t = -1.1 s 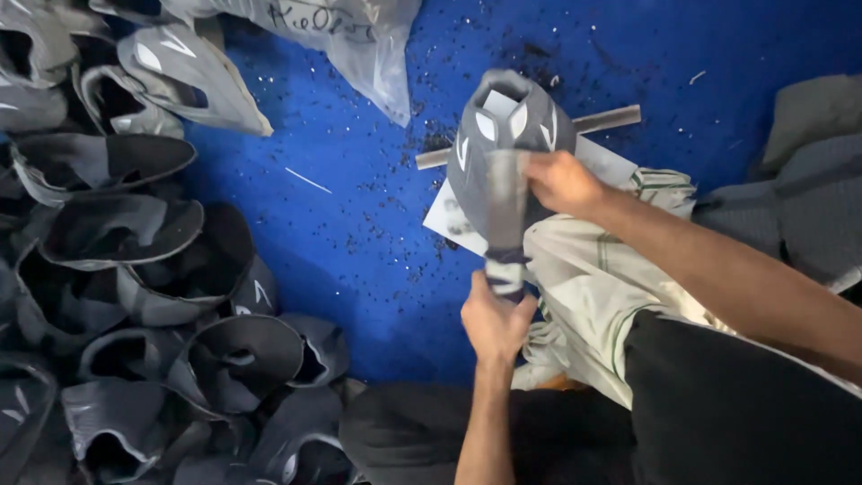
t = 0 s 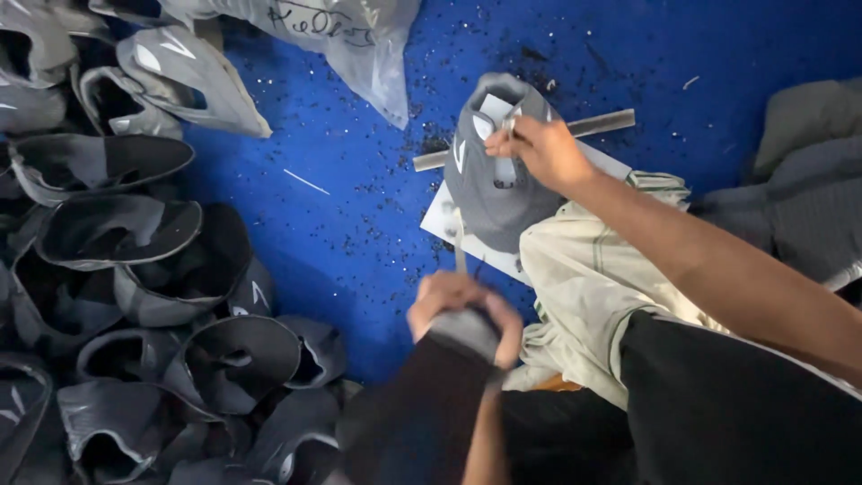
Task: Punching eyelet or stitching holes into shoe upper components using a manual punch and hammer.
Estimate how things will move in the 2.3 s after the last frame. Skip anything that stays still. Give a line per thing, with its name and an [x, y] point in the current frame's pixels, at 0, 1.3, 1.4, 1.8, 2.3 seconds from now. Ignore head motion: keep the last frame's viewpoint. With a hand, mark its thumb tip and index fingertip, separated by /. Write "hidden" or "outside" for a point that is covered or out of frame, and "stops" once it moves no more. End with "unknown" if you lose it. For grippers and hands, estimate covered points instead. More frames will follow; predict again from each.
flat metal striking bar with taped handle: [424, 397] [487, 179] [469, 240] [264, 422] [429, 250]
thin metal hole punch: [512, 128] [528, 89] [529, 86] [479, 152] [480, 137]
left hand: [504, 294]/[465, 290] [512, 251]/[481, 240] [509, 284]/[479, 273] [467, 364]/[421, 366] [488, 305]/[459, 300]
right hand: [507, 140]/[496, 142] [514, 111]/[496, 105] [521, 93]/[510, 88] [473, 152]/[465, 158] [475, 143]/[467, 149]

